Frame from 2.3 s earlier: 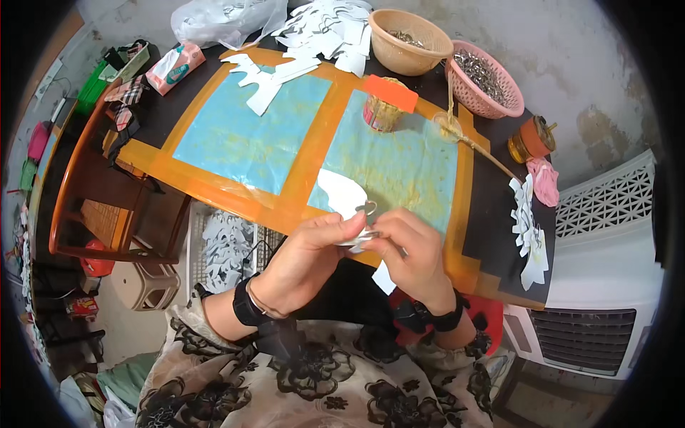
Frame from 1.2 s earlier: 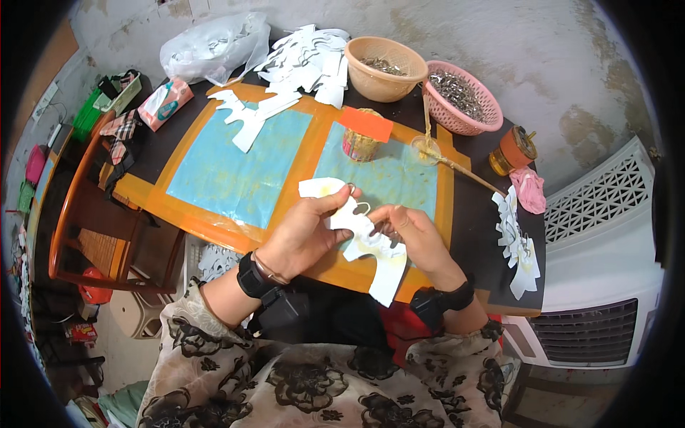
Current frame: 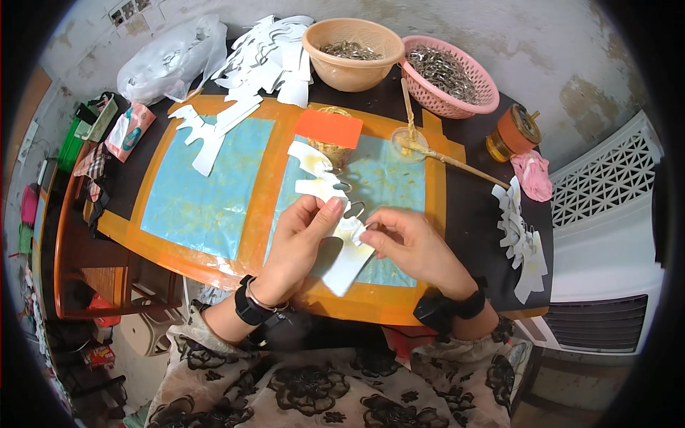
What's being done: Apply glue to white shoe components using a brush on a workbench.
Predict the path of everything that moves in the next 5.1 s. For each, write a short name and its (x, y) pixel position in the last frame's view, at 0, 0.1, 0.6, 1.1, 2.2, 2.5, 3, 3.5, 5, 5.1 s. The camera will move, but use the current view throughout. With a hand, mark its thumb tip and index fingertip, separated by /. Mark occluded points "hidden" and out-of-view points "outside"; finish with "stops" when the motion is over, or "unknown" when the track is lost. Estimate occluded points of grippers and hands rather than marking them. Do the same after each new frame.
white shoe piece with metal rings: (338, 214) (338, 216) (330, 224) (316, 247) (340, 230) (337, 229) (328, 250) (356, 260) (345, 253) (347, 250)
left hand: (334, 202)/(341, 212) (333, 195)/(345, 206) (359, 245)/(357, 239) (353, 277)/(348, 246) (358, 282)/(341, 252) (350, 267)/(336, 242) (341, 248)/(343, 238) (374, 282)/(372, 272) (351, 250)/(352, 247) (352, 251)/(352, 242)
right hand: (360, 240)/(363, 240) (356, 242)/(360, 241) (357, 238)/(358, 241) (353, 250)/(355, 264) (344, 246)/(339, 247) (341, 254)/(343, 250) (360, 258)/(363, 232) (369, 216)/(367, 240) (359, 227)/(355, 250) (362, 224)/(354, 248)

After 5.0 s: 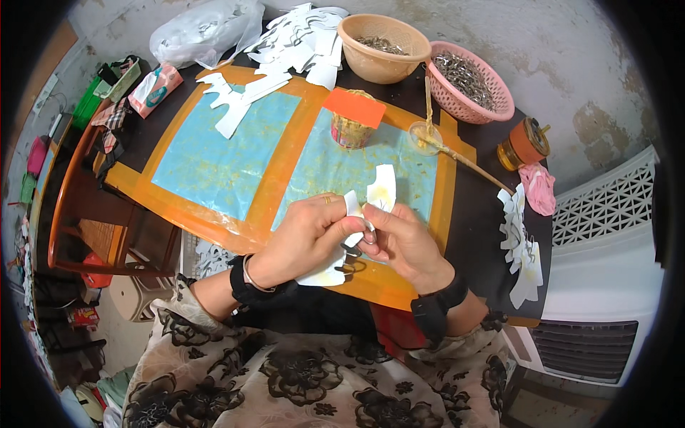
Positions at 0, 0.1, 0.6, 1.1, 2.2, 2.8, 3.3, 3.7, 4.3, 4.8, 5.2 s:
white shoe piece with metal rings: (354, 227) (356, 225) (354, 237) (337, 205) (341, 212) (335, 208) (309, 203) (293, 212) (337, 230) stops
left hand: (360, 224)/(361, 224) (361, 226)/(361, 219) (355, 234)/(335, 243) (334, 189)/(339, 207) (335, 201)/(343, 208) (324, 186)/(334, 189) (342, 222)/(339, 219) (346, 238)/(344, 223) (308, 263)/(300, 272) (305, 255)/(288, 267) (302, 250)/(286, 262)
right hand: (372, 202)/(364, 226) (375, 200)/(364, 223) (362, 207)/(364, 229) (376, 195)/(351, 218) (351, 216)/(357, 231) (363, 203)/(357, 214) (361, 228)/(370, 227) (353, 247)/(357, 229) (395, 219)/(390, 223) (391, 216)/(397, 222) (390, 215)/(397, 222)

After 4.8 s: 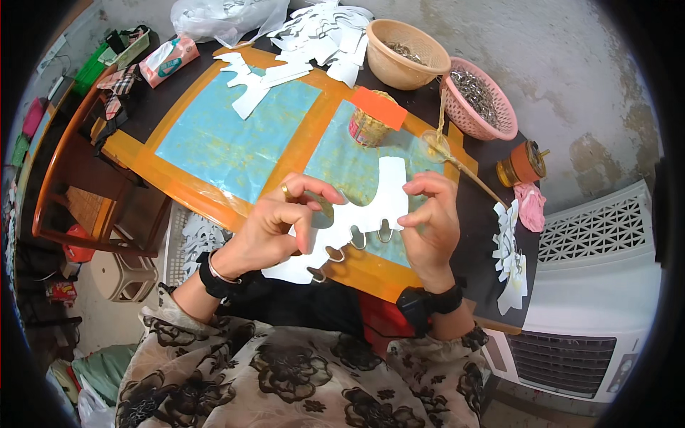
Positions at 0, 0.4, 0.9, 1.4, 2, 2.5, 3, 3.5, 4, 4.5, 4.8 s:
white shoe piece with metal rings: (349, 221) (348, 219) (345, 218) (345, 217) (335, 204) (327, 199) (330, 204) (321, 225) (361, 236) (529, 245) (524, 253)
left hand: (314, 245)/(298, 255) (312, 240)/(297, 249) (312, 236)/(293, 246) (309, 236)/(290, 243) (313, 198)/(321, 176) (329, 208)/(328, 179) (336, 206)/(332, 178) (293, 182)/(295, 160) (328, 207)/(342, 188) (354, 261)/(370, 252) (310, 255)/(328, 248)
right hand: (400, 215)/(408, 220) (398, 214)/(407, 221) (398, 211)/(408, 219) (396, 214)/(407, 221) (374, 225)/(373, 206) (372, 223)/(367, 210) (362, 227)/(368, 227) (355, 232)/(340, 216) (398, 236)/(377, 206) (528, 263)/(523, 251) (522, 269)/(531, 259)

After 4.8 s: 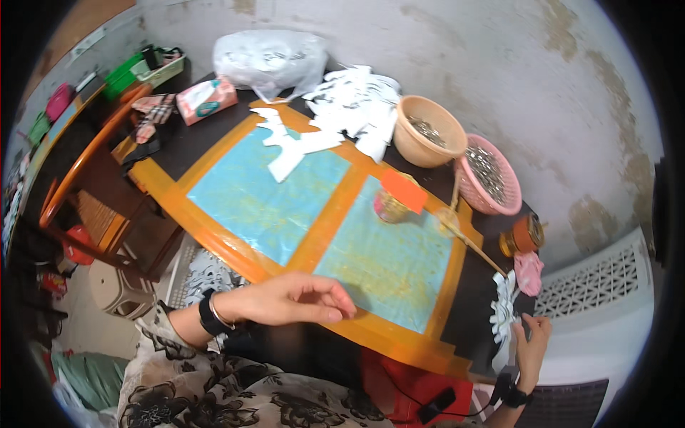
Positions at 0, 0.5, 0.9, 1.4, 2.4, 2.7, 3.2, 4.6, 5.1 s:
orange card lid: (404, 190) (404, 190) (404, 190) (404, 190) (422, 181) (520, 165) (480, 225) (467, 227) (467, 227)
left hand: (335, 317)/(351, 311) (292, 158)/(293, 154) (283, 193)/(289, 164) (344, 212)/(356, 143) (389, 235)/(405, 195) (385, 240)/(405, 193) (385, 231)/(397, 181) (385, 228)/(394, 166) (334, 190)/(345, 161)
right hand: (517, 328)/(525, 318) (391, 290)/(384, 284) (456, 236)/(451, 230) (432, 232)/(441, 208) (437, 190)/(437, 191) (540, 194)/(540, 189) (492, 229)/(495, 221) (479, 233)/(477, 226) (484, 222)/(485, 224)

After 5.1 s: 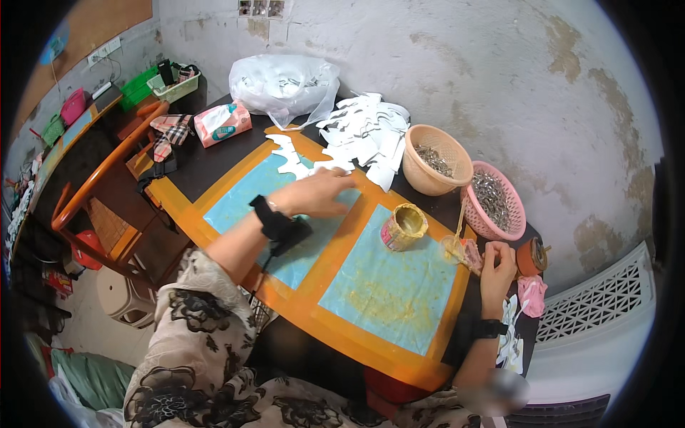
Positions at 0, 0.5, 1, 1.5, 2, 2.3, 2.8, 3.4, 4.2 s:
white notched shoe piece: (292, 164) (276, 166) (287, 233) stops
white notched shoe piece: (333, 166) (333, 166) (334, 165) (332, 169) (258, 203) (255, 218) (258, 225) (246, 220) hidden
left hand: (344, 216)/(356, 187) (291, 202)/(304, 196) (324, 176)/(323, 158) (319, 172)/(325, 163) (261, 216)/(266, 209) (235, 205)/(245, 182) (226, 225)/(247, 199) (212, 229)/(231, 204) (363, 133)/(351, 111)
right hand: (489, 247)/(490, 249) (458, 252)/(462, 249) (436, 263)/(440, 262) (437, 262)/(441, 261) (435, 262)/(437, 260) (440, 262)/(442, 261) (440, 263)/(442, 262) (434, 267)/(435, 267) (426, 273)/(429, 271)

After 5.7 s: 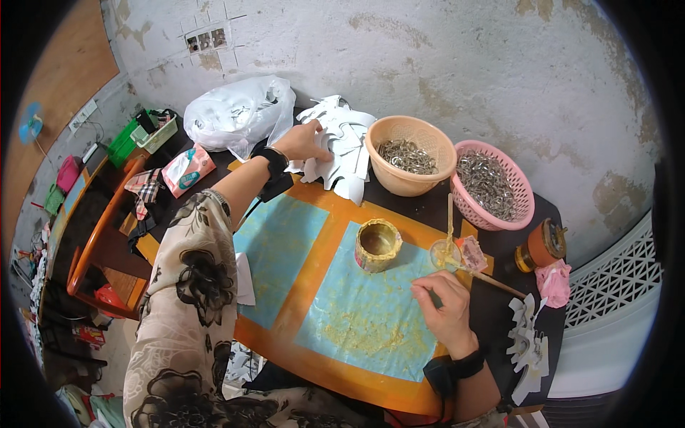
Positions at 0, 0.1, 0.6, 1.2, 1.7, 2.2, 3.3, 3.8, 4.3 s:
white notched shoe piece: (244, 280) (244, 280) (244, 280) (244, 280) (244, 280) (239, 291) (243, 288) (181, 220) (172, 222)
white notched shoe piece: hidden hidden hidden (213, 287) (213, 287) (214, 290) (215, 278) (171, 226) (163, 227)
white notched shoe piece: (324, 126) (324, 126) (322, 121) (298, 75) (230, 263) (227, 259) (231, 253) (180, 209) (173, 213)
left hand: (328, 153)/(318, 132) (321, 146)/(314, 130) (319, 146)/(314, 121) (285, 92)/(283, 83) (203, 282)/(213, 248) (200, 283)/(202, 254) (200, 273)/(204, 248) (178, 219)/(175, 179) (363, 187)/(347, 139)

